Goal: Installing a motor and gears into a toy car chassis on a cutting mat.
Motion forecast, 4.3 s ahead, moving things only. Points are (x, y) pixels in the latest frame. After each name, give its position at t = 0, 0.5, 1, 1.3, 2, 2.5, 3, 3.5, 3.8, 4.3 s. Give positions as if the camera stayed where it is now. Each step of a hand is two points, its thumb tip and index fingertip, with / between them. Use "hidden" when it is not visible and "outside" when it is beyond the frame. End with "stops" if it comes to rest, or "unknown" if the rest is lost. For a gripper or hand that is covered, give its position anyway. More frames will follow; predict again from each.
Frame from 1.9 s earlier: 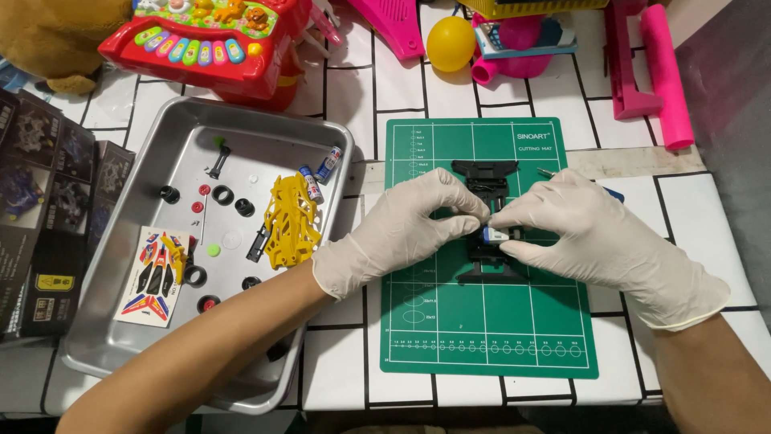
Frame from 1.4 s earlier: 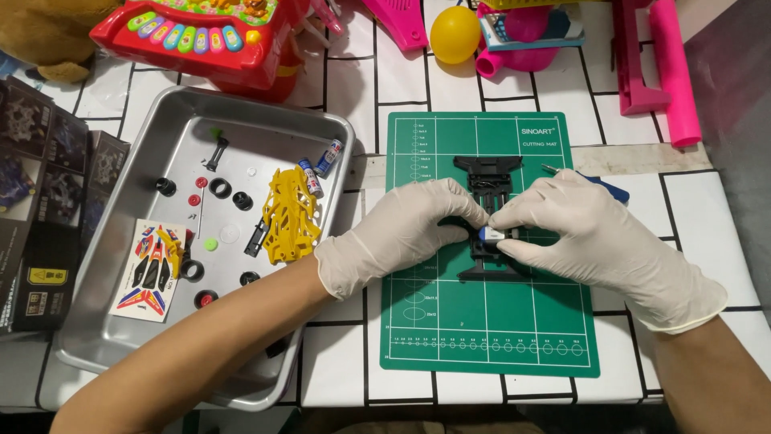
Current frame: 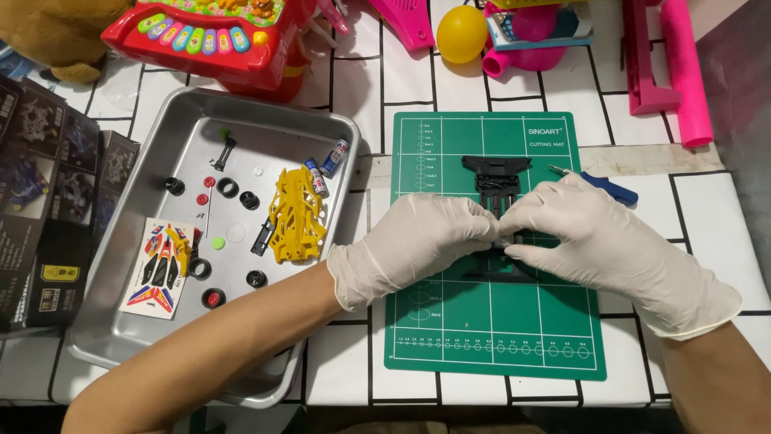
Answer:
left hand: (495, 243)/(486, 240) (477, 243)/(498, 237) (481, 243)/(518, 232) (483, 244)/(515, 233) (498, 237)/(491, 219) (502, 243)/(495, 233) (507, 242)/(485, 237) (495, 246)/(492, 243) (292, 211)/(286, 229) (261, 248)/(267, 221)
right hand: (510, 252)/(502, 236) (505, 251)/(498, 237) (506, 251)/(505, 245) (507, 253)/(508, 251) (518, 234)/(514, 223) (505, 246)/(507, 243) (509, 249)/(514, 246) (506, 248)/(508, 246) (502, 251)/(499, 242) (499, 252)/(495, 245)

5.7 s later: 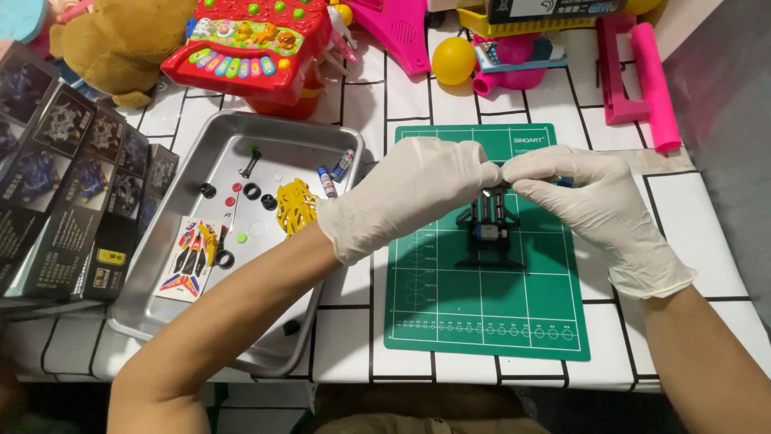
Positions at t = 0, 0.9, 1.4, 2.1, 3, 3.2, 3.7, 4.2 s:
small black plastic gear cover: hidden (517, 160) (519, 158) (520, 157) (489, 172) stops
left hand: (465, 162)/(474, 171) (472, 184)/(477, 181) (474, 175)/(466, 181) (478, 180)/(464, 175) (468, 203)/(476, 162) stops
right hand: (514, 188)/(509, 171) (541, 163)/(536, 154) (542, 164)/(540, 151) (541, 162)/(542, 150) (507, 177)/(502, 166) (501, 180)/(500, 167) (498, 179)/(497, 169) (498, 179)/(495, 172)

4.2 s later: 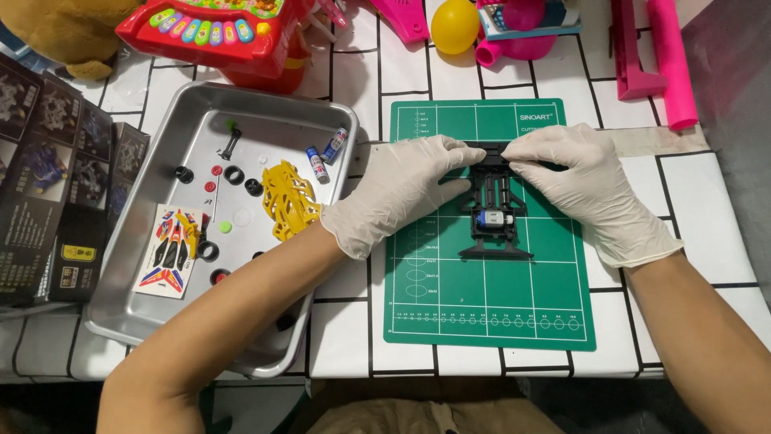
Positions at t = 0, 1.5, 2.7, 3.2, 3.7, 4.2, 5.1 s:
small black plastic gear cover: (493, 157) (490, 158) (484, 161) (486, 162) (491, 164) (491, 163) (485, 173)
left hand: (469, 187)/(480, 154) (463, 182)/(475, 154) (471, 165)/(469, 148) (469, 156)/(456, 153) (464, 160)/(480, 140) (456, 174)/(487, 152) (472, 179)/(463, 151)
right hand: (506, 162)/(503, 154) (512, 171)/(502, 162) (503, 173)/(499, 166) (509, 174)/(500, 170) (513, 181)/(502, 173) (508, 177)/(504, 173) (502, 176)/(498, 171)

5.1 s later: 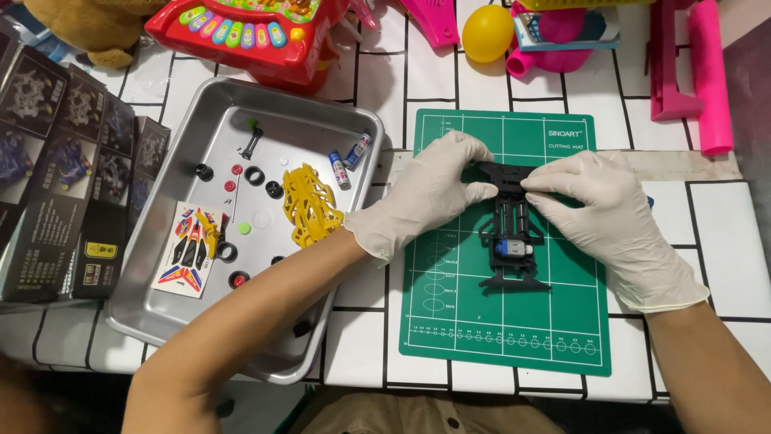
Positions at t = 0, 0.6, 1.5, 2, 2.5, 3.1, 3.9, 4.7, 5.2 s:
left hand: (496, 193)/(488, 163) (506, 214)/(522, 169) (500, 210)/(522, 167) (495, 218)/(515, 171) (494, 210)/(503, 159) (494, 162)/(510, 139) (506, 189)/(524, 166) (497, 191)/(514, 166) (488, 188)/(497, 169)
right hand: (527, 192)/(524, 188) (530, 186)/(533, 188) (526, 196)/(532, 187) (525, 193)/(523, 190) (541, 192)/(541, 172) (530, 193)/(538, 185) (522, 196)/(536, 189) (527, 186)/(531, 184) (520, 192)/(521, 190)

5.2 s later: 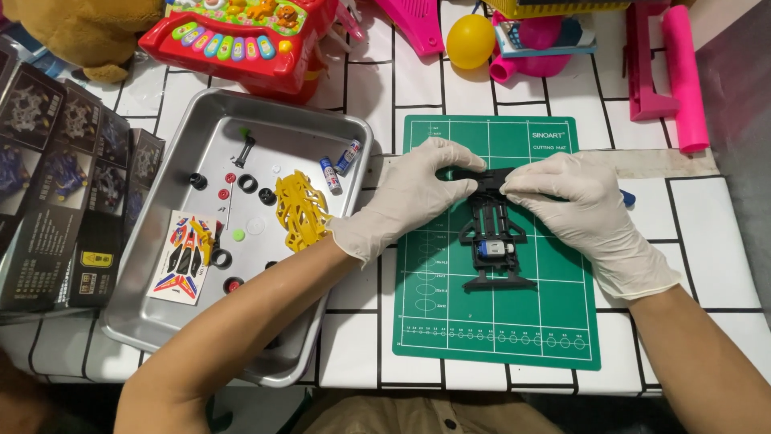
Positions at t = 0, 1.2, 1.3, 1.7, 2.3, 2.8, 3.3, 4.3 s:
black toy car chassis: (493, 229) (493, 228) (492, 228) (493, 227) (497, 226) (506, 220) (513, 224) (520, 213)
small black plastic gear cover: (489, 193) (487, 192) (487, 193) (486, 191) (488, 187) (503, 180) (509, 186) hidden
left hand: (474, 187)/(483, 169) (476, 194)/(477, 175) (477, 193)/(478, 177) (478, 192)/(475, 183) (476, 191)/(487, 156) (492, 185)/(513, 136) (504, 192)/(511, 156) (507, 224)/(512, 177)
right hand: (505, 190)/(505, 188) (505, 196)/(501, 192) (505, 196)/(502, 193) (503, 194)/(501, 194) (505, 192)/(501, 185) (513, 186)/(541, 127) (513, 185)/(535, 127) (531, 180)/(528, 144)

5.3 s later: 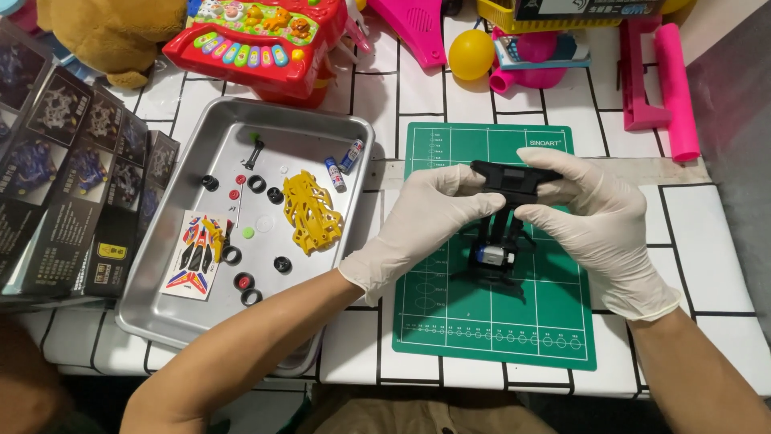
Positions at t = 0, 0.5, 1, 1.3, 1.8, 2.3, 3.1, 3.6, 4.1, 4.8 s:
black toy car chassis: (505, 222) (503, 224) (493, 229) (493, 229) (487, 231) (485, 234) (485, 231) (483, 233) (483, 224) (480, 212)
blue-handled snips: (603, 184) (603, 184) (603, 184) (603, 184) (603, 184) (603, 184) (603, 184) (603, 184) (586, 182) (582, 185)
left hand: (500, 200)/(496, 192) (504, 202)/(499, 197) (496, 197)/(485, 203) (492, 187)/(481, 201) (484, 182)/(480, 197) (483, 182)/(469, 198) (465, 193)/(465, 158) (489, 224)/(494, 165) (491, 267)/(504, 182) (488, 251)/(499, 179)
right hand: (516, 213)/(531, 157) (521, 203)/(533, 160) (506, 207)/(509, 165) (505, 200)/(504, 158) (494, 219)/(491, 150) (497, 205)/(492, 164) (501, 202)/(494, 166) (505, 195)/(496, 166) (598, 186)/(562, 153) (597, 190)/(562, 169)

